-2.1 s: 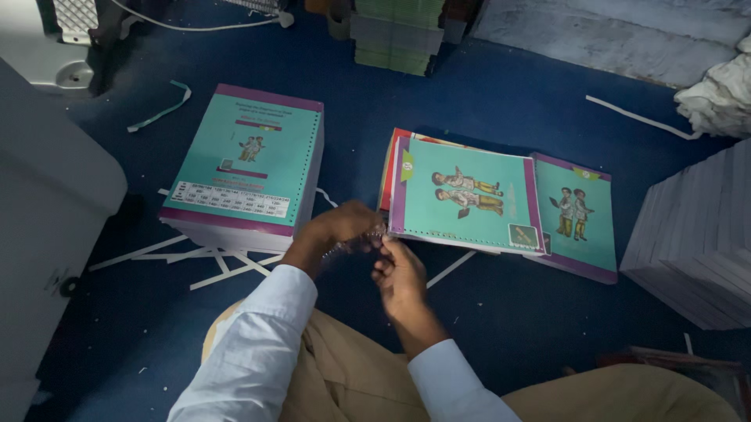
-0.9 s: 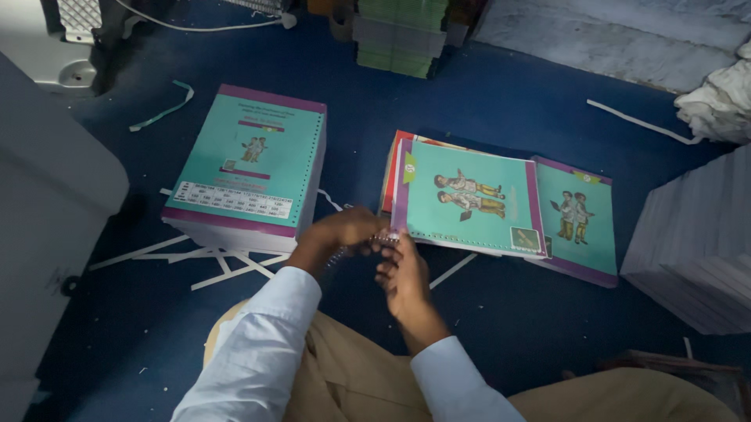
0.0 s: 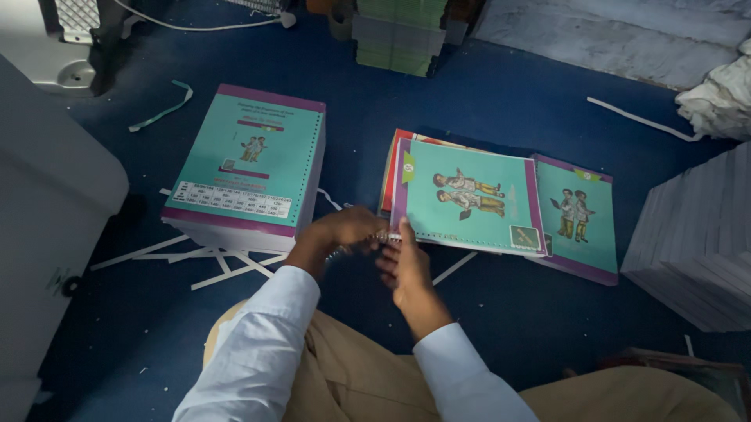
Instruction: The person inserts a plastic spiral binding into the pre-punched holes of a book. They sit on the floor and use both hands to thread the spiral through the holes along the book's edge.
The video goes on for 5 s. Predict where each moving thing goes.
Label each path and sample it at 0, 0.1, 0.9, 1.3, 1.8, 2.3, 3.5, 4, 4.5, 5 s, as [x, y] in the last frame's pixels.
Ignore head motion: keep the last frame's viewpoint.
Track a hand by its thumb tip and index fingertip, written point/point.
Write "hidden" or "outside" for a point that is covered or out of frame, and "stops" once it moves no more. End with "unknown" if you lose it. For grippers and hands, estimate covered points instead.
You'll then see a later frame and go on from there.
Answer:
left hand: [389, 229]/[384, 243] [390, 222]/[377, 244] [383, 232]/[380, 242] [387, 232]/[383, 238] [389, 242]/[382, 238] [389, 236]/[380, 241] [390, 220]/[378, 243] [383, 242]/[381, 236] [388, 249]/[381, 238] [388, 228]/[386, 244]
right hand: [404, 225]/[387, 243] [400, 226]/[391, 229] [395, 236]/[387, 237] [396, 234]/[389, 246] [405, 232]/[391, 243] [408, 229]/[393, 247] [395, 239]/[401, 231] [410, 237]/[400, 236] [412, 231]/[396, 240] [404, 230]/[395, 232]

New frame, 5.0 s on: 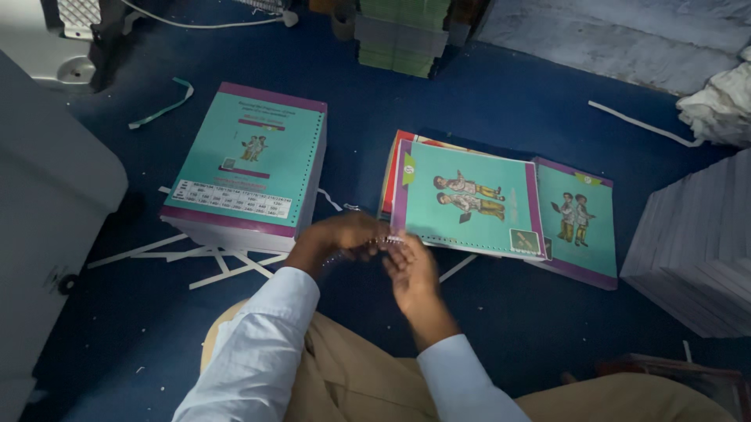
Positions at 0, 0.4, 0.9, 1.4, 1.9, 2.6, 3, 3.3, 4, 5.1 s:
clear plastic spiral coil: [353, 249] [350, 249] [352, 249] [351, 250] [350, 252] [364, 254] [364, 245] [366, 244] [364, 242] [367, 238]
left hand: [391, 229]/[388, 245] [393, 250]/[382, 235] [399, 224]/[381, 247] [396, 237]/[381, 242] [388, 253]/[384, 235] [395, 240]/[389, 247] [398, 238]/[390, 234] [395, 237]/[379, 248] [394, 238]/[386, 241] [390, 242]/[389, 229]
right hand: [406, 231]/[398, 232] [404, 233]/[403, 235] [400, 237]/[402, 237] [414, 235]/[402, 238] [417, 237]/[401, 243] [420, 233]/[408, 234] [415, 227]/[405, 235] [410, 234]/[408, 227] [408, 233]/[401, 236] [424, 229]/[414, 239]

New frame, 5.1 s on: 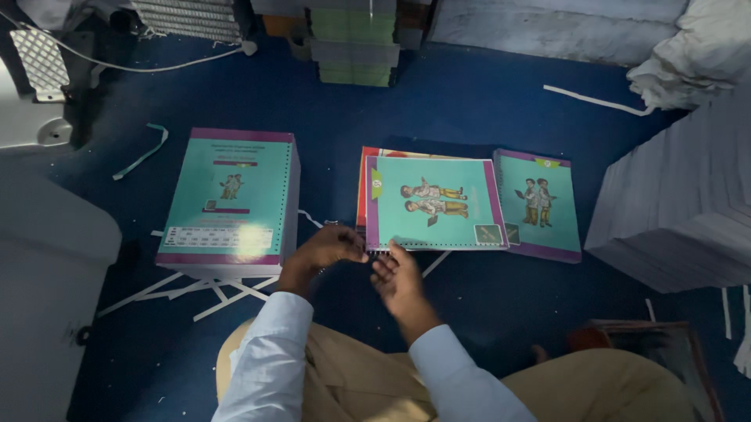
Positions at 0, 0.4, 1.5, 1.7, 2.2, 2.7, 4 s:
left hand: [365, 260]/[363, 247] [366, 261]/[364, 248] [368, 260]/[363, 247] [366, 261]/[362, 248] [367, 239]/[362, 252] [365, 239]/[370, 245] [369, 259]/[364, 251]

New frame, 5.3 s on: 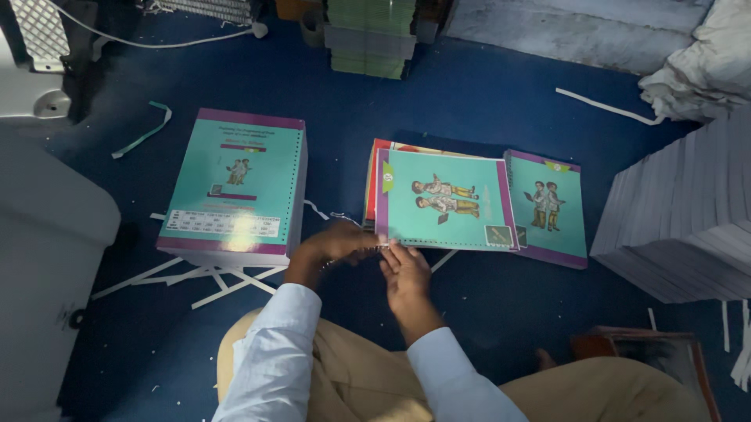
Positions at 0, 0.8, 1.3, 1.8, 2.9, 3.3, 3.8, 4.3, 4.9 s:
clear plastic spiral coil: [356, 252] [355, 256] [363, 257] [377, 254] [356, 261] [357, 253] [362, 252] [360, 250] [362, 246]
left hand: [381, 240]/[367, 252] [380, 265]/[375, 251] [388, 266]/[375, 256] [382, 265]/[378, 250] [405, 272]/[399, 279] [390, 251]/[392, 252] [394, 239]/[390, 257] [386, 248]/[386, 245] [394, 246]/[386, 247]
right hand: [395, 243]/[398, 239] [396, 234]/[394, 242] [409, 249]/[399, 250] [422, 251]/[408, 253] [415, 247]/[405, 254] [414, 245]/[404, 255] [419, 248]/[406, 251] [417, 248]/[407, 255] [421, 242]/[409, 255]

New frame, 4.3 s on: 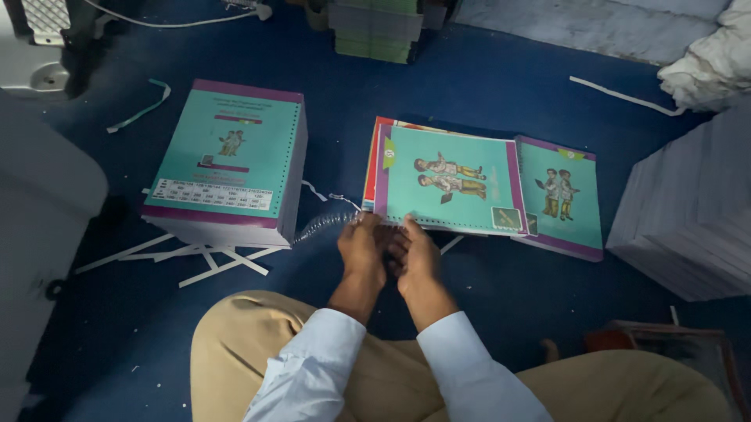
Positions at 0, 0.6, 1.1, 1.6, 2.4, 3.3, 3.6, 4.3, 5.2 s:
right hand: [410, 219]/[400, 229] [415, 214]/[402, 229] [400, 222]/[407, 216] [402, 216]/[403, 214] [408, 215]/[403, 219] [420, 219]/[409, 221] [420, 220]/[410, 223] [405, 222]/[413, 212] [402, 224]/[410, 220]

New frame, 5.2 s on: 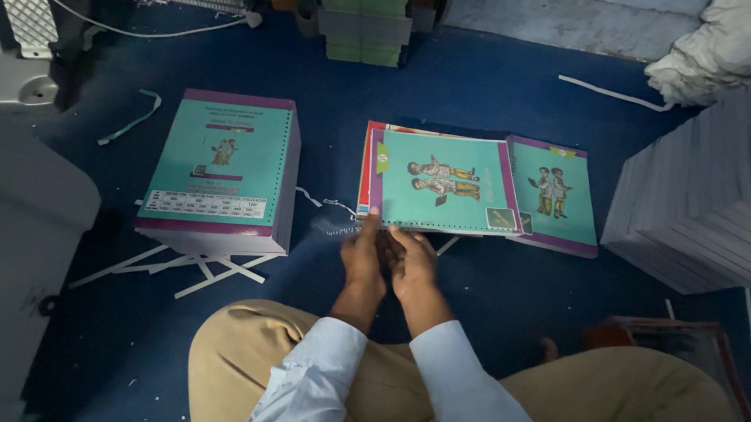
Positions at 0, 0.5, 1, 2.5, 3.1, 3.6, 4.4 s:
left hand: [374, 213]/[380, 224] [381, 224]/[378, 231] [378, 220]/[377, 232] [378, 232]/[365, 222] [381, 231]/[372, 223] [380, 226]/[370, 226] [377, 227]/[366, 227]
right hand: [396, 230]/[403, 225] [400, 219]/[394, 228] [416, 231]/[416, 228] [409, 218]/[405, 224] [401, 224]/[397, 228] [420, 234]/[420, 234] [424, 222]/[414, 228]

